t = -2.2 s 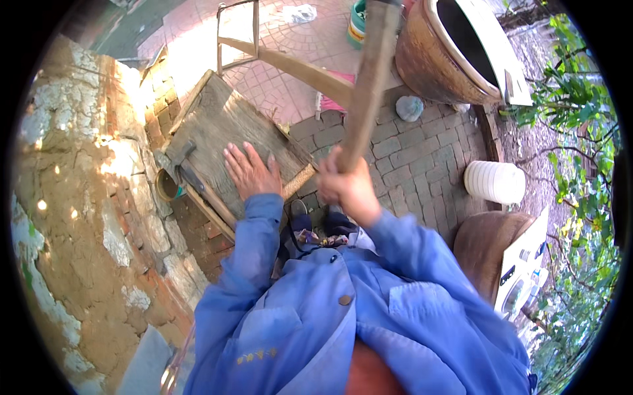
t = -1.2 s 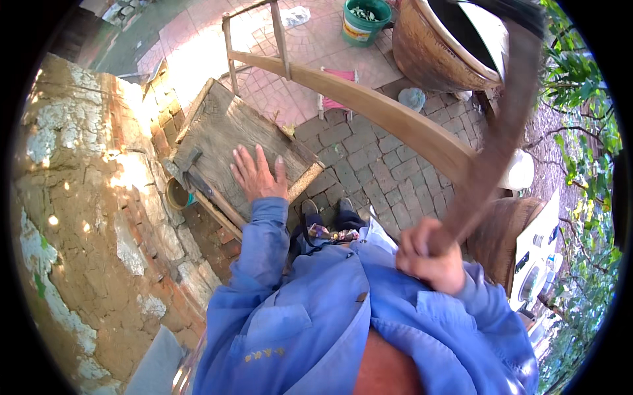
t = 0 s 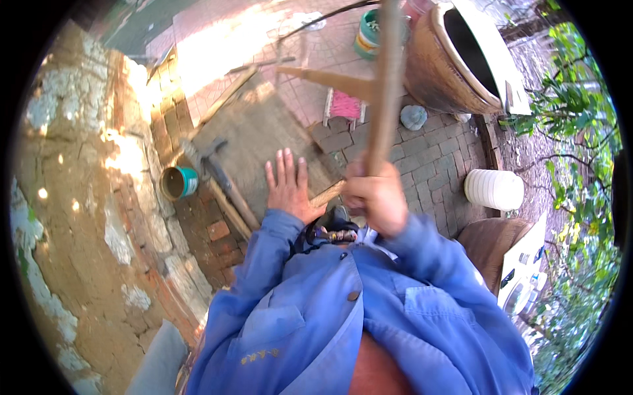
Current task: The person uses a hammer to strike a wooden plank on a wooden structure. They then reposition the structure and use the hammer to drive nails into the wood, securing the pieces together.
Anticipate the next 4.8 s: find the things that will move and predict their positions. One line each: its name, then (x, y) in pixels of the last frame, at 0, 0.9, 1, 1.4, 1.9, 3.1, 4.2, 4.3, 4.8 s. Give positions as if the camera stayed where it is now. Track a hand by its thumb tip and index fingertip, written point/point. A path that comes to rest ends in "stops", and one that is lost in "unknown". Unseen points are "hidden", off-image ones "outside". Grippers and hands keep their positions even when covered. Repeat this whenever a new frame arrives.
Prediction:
wooden frame saw: (346, 86) (395, 104) (380, 97) (370, 78) (343, 86) (360, 94) (394, 110) (355, 96) (374, 111)
weathered wooden box: (259, 146) (264, 142) (262, 144) (259, 146) (263, 143) (267, 144) (270, 145) (272, 142) (280, 141)
left hand: (323, 204)/(300, 158) (324, 203)/(302, 154) (323, 203)/(301, 154) (322, 202)/(303, 155) (325, 199)/(304, 152) (319, 202)/(300, 155) (325, 206)/(310, 159) (325, 207)/(310, 160) (328, 221)/(321, 170)
right hand: (347, 189)/(365, 182) (404, 250)/(433, 239) (381, 227)/(406, 215) (385, 203)/(407, 199) (339, 171)/(359, 166) (346, 180)/(364, 176) (391, 226)/(416, 221) (355, 178)/(371, 176) (364, 194)/(383, 192)

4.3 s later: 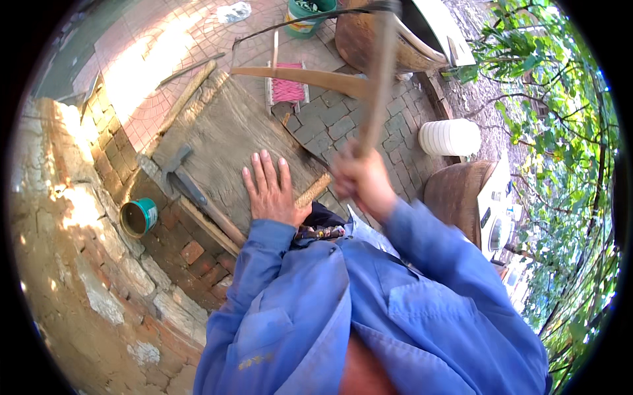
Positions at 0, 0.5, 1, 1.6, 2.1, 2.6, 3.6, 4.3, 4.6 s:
wooden frame saw: (326, 81) (347, 93) (364, 90) (344, 83) (383, 103) (403, 107) (440, 118) (438, 103) (367, 97)
weathered wooden box: (234, 148) (243, 145) (255, 145) (246, 148) (249, 153) stops
left hand: (308, 202)/(281, 158) (315, 214)/(296, 165) (326, 208)/(312, 159) (310, 200)/(287, 151) (319, 208)/(296, 159) (321, 203)/(295, 154) stops
right hand: (344, 168)/(360, 162) (355, 181)/(373, 175) (368, 182)/(381, 174) (347, 183)/(361, 173) (398, 208)/(410, 198) (428, 238)/(443, 222) (456, 239)/(475, 230) (457, 230)/(478, 216) (374, 194)/(389, 186)

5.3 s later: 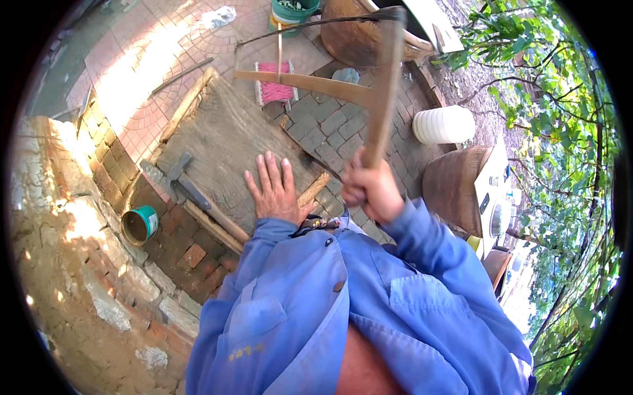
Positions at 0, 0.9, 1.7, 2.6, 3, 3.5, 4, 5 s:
wooden frame saw: (326, 87) (433, 92) (351, 109) (389, 106) (379, 103) (330, 73) (310, 82) (321, 93)
weathered wooden box: (233, 153) (239, 156) (242, 154) (262, 163) (266, 165) (235, 172) stops
left hand: (309, 200)/(284, 157) (309, 195)/(287, 155) (312, 214)/(297, 170) (250, 88)/(214, 80) (238, 91)/(206, 93) (183, 101)/(162, 116) stops
right hand: (355, 179)/(371, 173) (460, 229)/(473, 209) (366, 205)/(382, 197) (388, 188)/(401, 180) (394, 192)/(405, 184) (361, 167)/(371, 156) (345, 196)/(361, 177) (346, 196)/(362, 185)

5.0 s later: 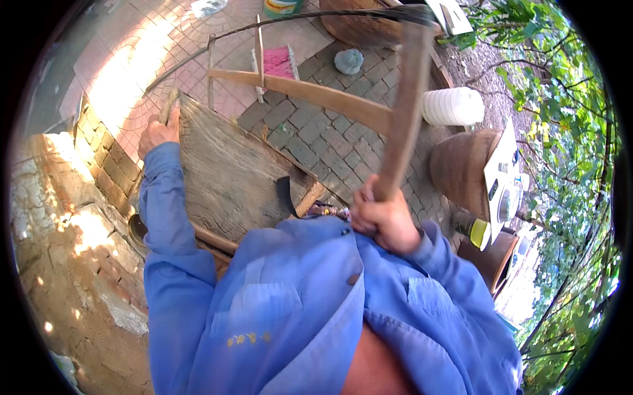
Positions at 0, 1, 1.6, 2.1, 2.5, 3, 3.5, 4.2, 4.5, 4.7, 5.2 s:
wooden frame saw: (326, 98) (315, 100) (390, 138) (339, 107) (365, 110) (350, 110) (344, 118) (320, 103) (337, 112) (345, 125) (392, 160)
weathered wooden box: (237, 173) (236, 179) (253, 175) (263, 172) (259, 166) (261, 170) (248, 176) (239, 168) (244, 175) (240, 178) (236, 180)
left hand: (176, 107)/(157, 122) (185, 108)/(155, 127) (218, 94)/(183, 106) (231, 93)/(197, 106) (227, 92)/(194, 106) (225, 90)/(192, 107) (212, 98)/(182, 109) (183, 94)/(172, 105) (212, 100)/(175, 106) (207, 100)/(171, 106) (205, 100)/(172, 105)
right hand: (357, 214)/(374, 201) (331, 205)/(347, 198) (407, 271)/(426, 255) (345, 187)/(359, 189) (377, 215)/(394, 206) (363, 205)/(381, 203) (348, 220)/(365, 214) (342, 208)/(360, 206) (347, 218)/(361, 216) (349, 227)/(364, 224) (396, 272)/(413, 264)

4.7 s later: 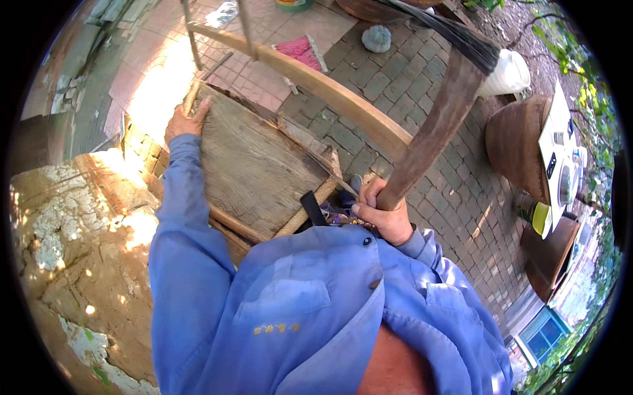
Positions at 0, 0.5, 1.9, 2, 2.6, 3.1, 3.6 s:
wooden frame saw: (331, 94) (401, 122) (432, 117) (435, 119) (448, 117) outside (446, 21)
weathered wooden box: (259, 168) (256, 170) (253, 164) (251, 165) (252, 163) (253, 160) (255, 151)
right hand: (353, 210)/(371, 206) (403, 267)/(426, 258) (425, 304)/(456, 288) (429, 309)/(459, 289) (463, 350)/(497, 321) (381, 178)/(401, 167) (447, 74)/(453, 73)

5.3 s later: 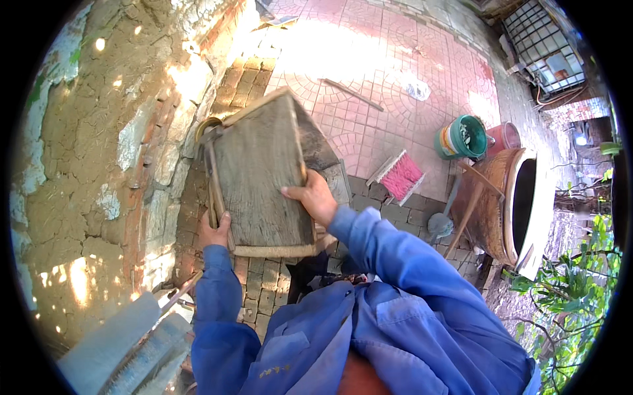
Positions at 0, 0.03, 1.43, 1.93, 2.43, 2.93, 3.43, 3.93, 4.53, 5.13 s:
weathered wooden box: (269, 176) (263, 173) (319, 138) (333, 102) (293, 99) (299, 86) (320, 96) (302, 98) (323, 68) (328, 97)
claw hammer: (213, 180) (209, 181) (206, 204) (260, 91) (205, 83) (240, 67) (414, 103) (379, 90) (394, 60) (408, 71)
left hand: (229, 213)/(209, 208) (227, 213)/(208, 212) (234, 225)/(232, 221) (279, 134)/(274, 131) (236, 123)/(227, 124) (243, 114)/(225, 108) (284, 122)/(273, 119) (272, 143)/(265, 136) (350, 87)/(335, 91) (387, 77)/(377, 80)
right hand: (285, 190)/(288, 177) (279, 184)/(283, 171) (307, 90)/(283, 86) (327, 70)/(305, 72) (255, 69)/(249, 62) (230, 68)/(236, 72) (403, 99)/(401, 102) (368, 94)/(364, 87) (382, 65)/(378, 64) (398, 68)/(395, 71)

